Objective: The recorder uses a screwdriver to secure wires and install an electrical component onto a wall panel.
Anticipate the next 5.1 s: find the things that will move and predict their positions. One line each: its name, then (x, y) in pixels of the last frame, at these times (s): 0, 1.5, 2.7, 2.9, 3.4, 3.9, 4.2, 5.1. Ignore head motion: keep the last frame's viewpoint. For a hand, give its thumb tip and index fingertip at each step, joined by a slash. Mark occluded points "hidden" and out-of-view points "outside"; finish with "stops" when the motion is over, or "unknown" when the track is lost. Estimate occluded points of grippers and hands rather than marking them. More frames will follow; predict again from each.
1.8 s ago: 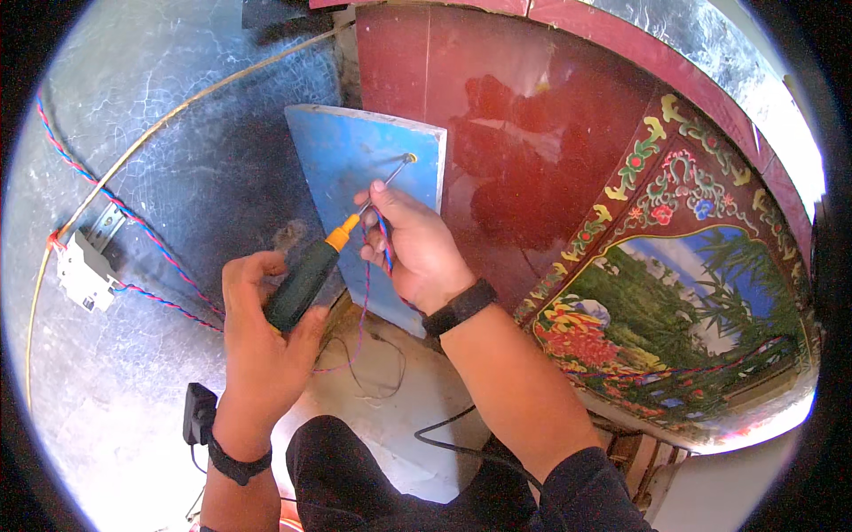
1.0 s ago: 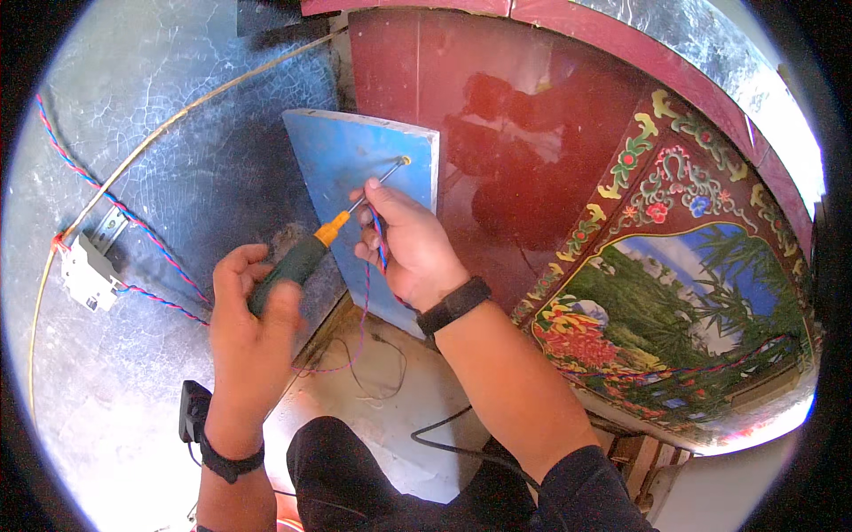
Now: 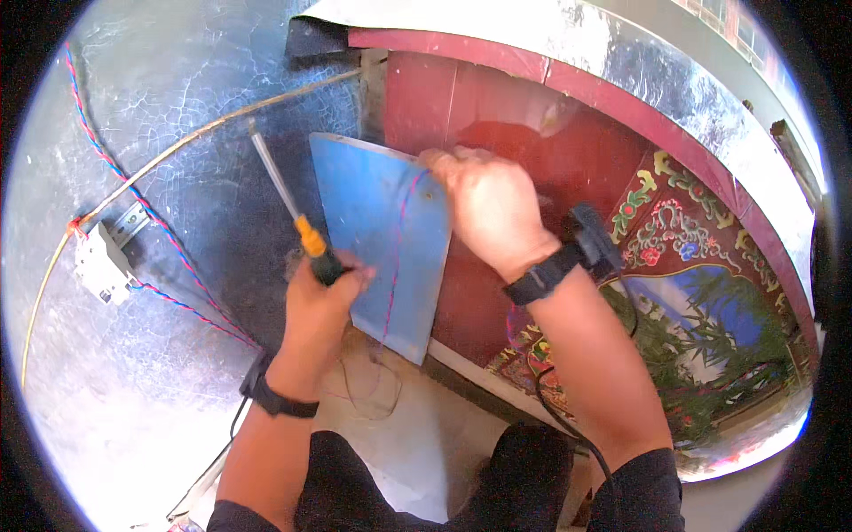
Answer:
green and orange screwdriver: (310, 237) (388, 137) (391, 382) (387, 383) (388, 386) (388, 387) (395, 386) (397, 391)
red and blue twisted wire: (406, 199) (392, 177) (390, 216) (385, 218) (385, 223) (385, 229) (385, 233) (399, 235)
left hand: (352, 279)/(349, 255) (374, 166)/(369, 151) (389, 399)/(378, 384) (386, 401)/(375, 387) (388, 405)/(375, 389) (388, 407)/(376, 390) (392, 412)/(381, 391) (387, 397)/(384, 392)
right hand: (447, 182)/(433, 174) (433, 154)/(430, 144) (435, 163)/(428, 158) (432, 163)/(425, 159) unknown

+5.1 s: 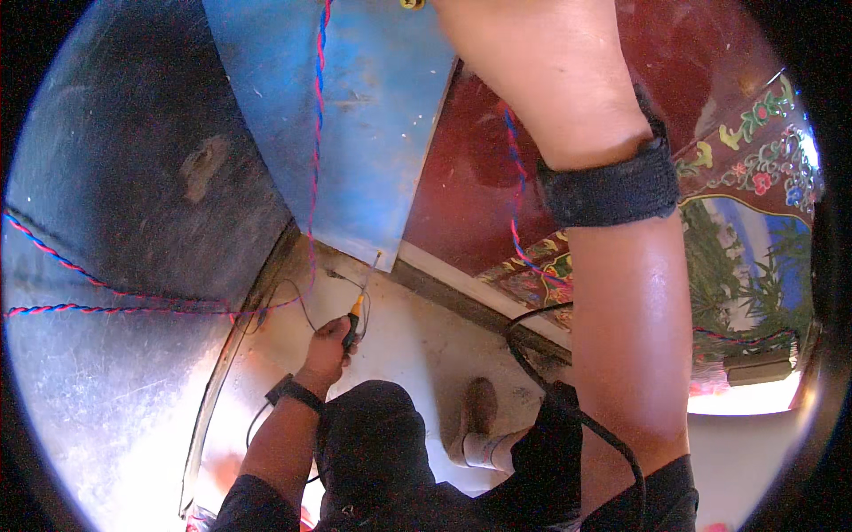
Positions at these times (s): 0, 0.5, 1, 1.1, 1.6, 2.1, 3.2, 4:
green and orange screwdriver: (354, 317) (346, 323) (345, 323) (347, 322) (338, 323) stops
red and blue twisted wire: (319, 80) (293, 100) (290, 105) (293, 106) (291, 108) (305, 110) (302, 101) (296, 109)
left hand: (344, 328)/(339, 321) (338, 332)/(340, 334) (331, 338)/(339, 343) (332, 337)/(343, 344) (324, 340)/(331, 343) stops

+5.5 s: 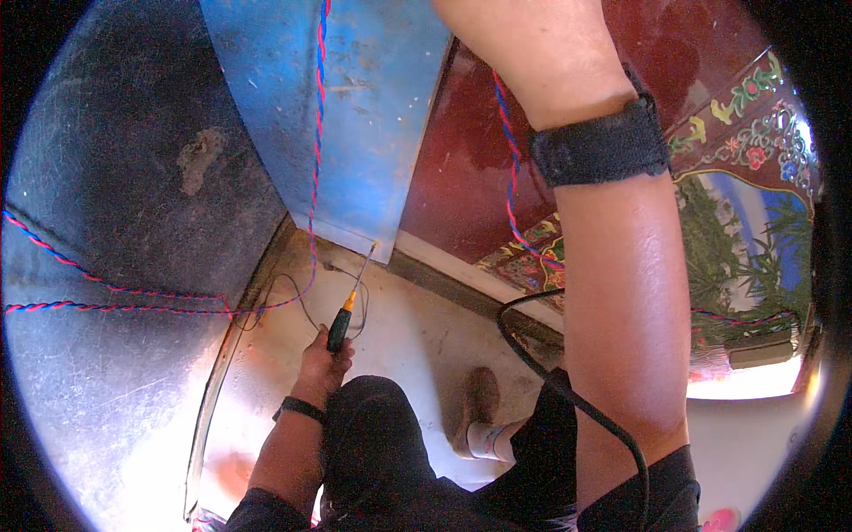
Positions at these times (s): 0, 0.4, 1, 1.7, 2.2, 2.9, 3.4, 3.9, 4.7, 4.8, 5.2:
green and orange screwdriver: (345, 311) (344, 314) (347, 313) (332, 325) (315, 320) (239, 185) (230, 172) (217, 161) (228, 217) (234, 223) (257, 250)
red and blue twisted wire: hidden hidden (323, 79) (359, 5) outside (350, 128) (339, 116) (330, 109) (338, 128) (343, 132) (360, 162)
left hand: (328, 331)/(338, 335) (330, 329)/(340, 332) (330, 330)/(339, 331) (313, 335)/(328, 346) (285, 355)/(285, 339) (215, 282)/(169, 238) (218, 268)/(166, 219) (146, 228)/(157, 215) (149, 289)/(150, 265) (149, 280)/(169, 270) (151, 299)/(204, 295)

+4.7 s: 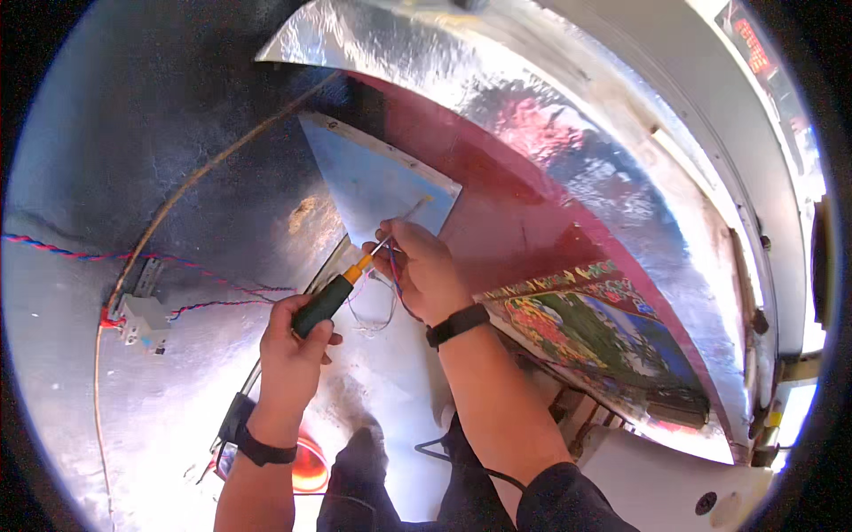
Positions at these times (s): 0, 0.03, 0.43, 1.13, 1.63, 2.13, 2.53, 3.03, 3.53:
green and orange screwdriver: (341, 283) (343, 285) (356, 299) (347, 303) (356, 312) (283, 226) (587, 43) (574, 65) (649, 85)
red and blue twisted wire: (393, 263) (395, 265) (400, 279) (398, 291) (372, 266) (450, 344) (457, 388) (442, 364) (418, 261)
left hand: (323, 320)/(313, 307) (323, 317)/(320, 308) (330, 326)/(338, 320) (304, 321)/(328, 328) (312, 318)/(338, 344) (208, 277)/(220, 204) outside (523, 13)/outside (358, 192)/(354, 156)
right hand: (399, 225)/(386, 231) (402, 225)/(389, 231) (402, 230)/(390, 235) (396, 237)/(391, 243) (398, 236)/(391, 246) (460, 311)/(421, 313) (471, 361)/(438, 361) (460, 364)/(433, 361) (446, 267)/(452, 263)

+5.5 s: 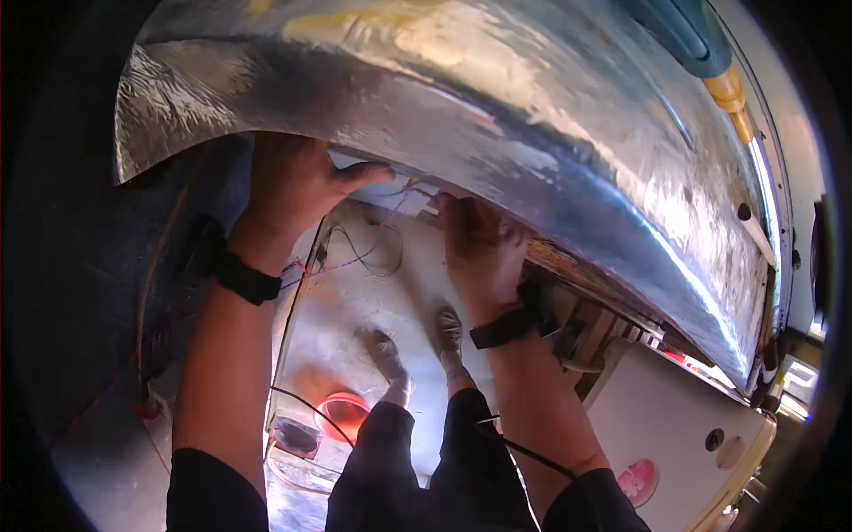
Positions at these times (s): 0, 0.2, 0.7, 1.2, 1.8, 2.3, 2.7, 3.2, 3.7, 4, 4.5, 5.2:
red and blue twisted wire: (406, 193) (399, 197) (394, 202) (426, 246) (425, 252) (413, 254) (420, 225) (253, 105) (265, 102) (295, 276) (292, 236) (294, 229)
left hand: (384, 180)/(356, 108) (384, 167)/(358, 127) (388, 173)/(358, 116) (400, 196)/(377, 184) (407, 185)/(406, 198) (402, 207)/(406, 214) (339, 303)/(342, 313) (240, 192)/(268, 205) (235, 192)/(263, 199) (242, 177)/(260, 179) (247, 152)/(260, 155) (244, 140)/(257, 140)
right hand: (450, 200)/(452, 191) (432, 206)/(439, 189) (428, 214)/(437, 198) (453, 238)/(448, 234) (460, 264)/(454, 253) (446, 263)/(433, 244) (505, 221)/(491, 196) (354, 160)/(338, 129) (301, 131)/(300, 113) (303, 127)/(299, 104) (302, 125)/(301, 105) (290, 139)/(299, 122)

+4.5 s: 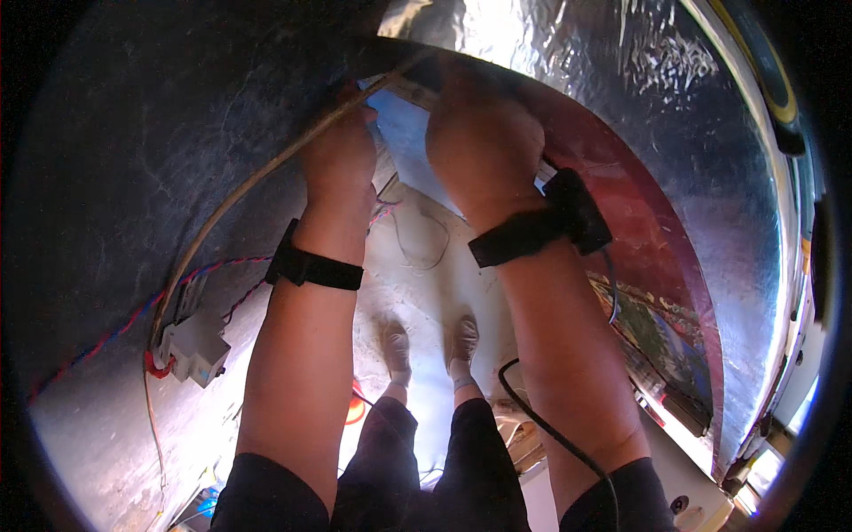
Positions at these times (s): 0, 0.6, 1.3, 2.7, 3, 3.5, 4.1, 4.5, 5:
red and blue twisted wire: (383, 209) (389, 202) (393, 230) (399, 236) (406, 127) (377, 291) (391, 251) (384, 127) (380, 156)
left hand: (353, 105)/(365, 114) (360, 91)/(369, 97) (358, 127)/(360, 117) (388, 104)/(383, 85) (401, 155)/(398, 132) (407, 139)/(402, 144) (406, 126)/(404, 143) (371, 181)/(370, 185) (358, 238)/(366, 226)
right hand: (443, 100)/(445, 80) (423, 109)/(434, 95) (420, 111)/(434, 107) (424, 114)/(430, 105) (431, 118)/(432, 106) (431, 111)/(424, 81) (441, 120)/(426, 98) (444, 113)/(443, 98) (427, 101)/(433, 97)

